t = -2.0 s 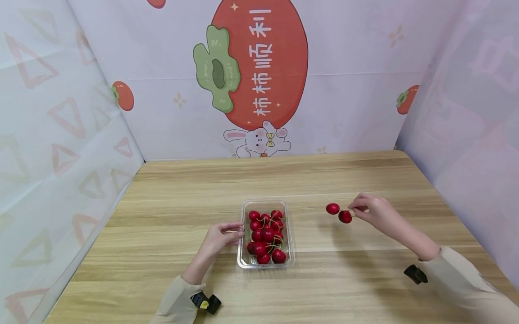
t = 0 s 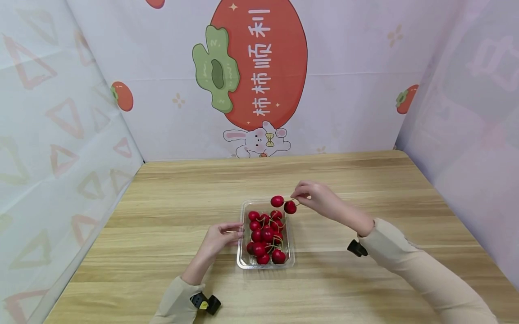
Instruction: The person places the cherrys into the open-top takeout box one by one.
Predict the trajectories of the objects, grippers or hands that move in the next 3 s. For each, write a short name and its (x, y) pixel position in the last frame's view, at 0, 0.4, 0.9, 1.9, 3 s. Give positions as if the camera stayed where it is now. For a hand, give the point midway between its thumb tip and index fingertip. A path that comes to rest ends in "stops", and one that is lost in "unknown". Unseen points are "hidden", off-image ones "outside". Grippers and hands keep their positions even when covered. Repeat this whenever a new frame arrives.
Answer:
pair of red cherries joined by stems: (284, 204) (275, 206) (266, 207) (263, 213) hidden
right hand: (295, 199) (285, 200) (275, 202) (269, 208) unknown

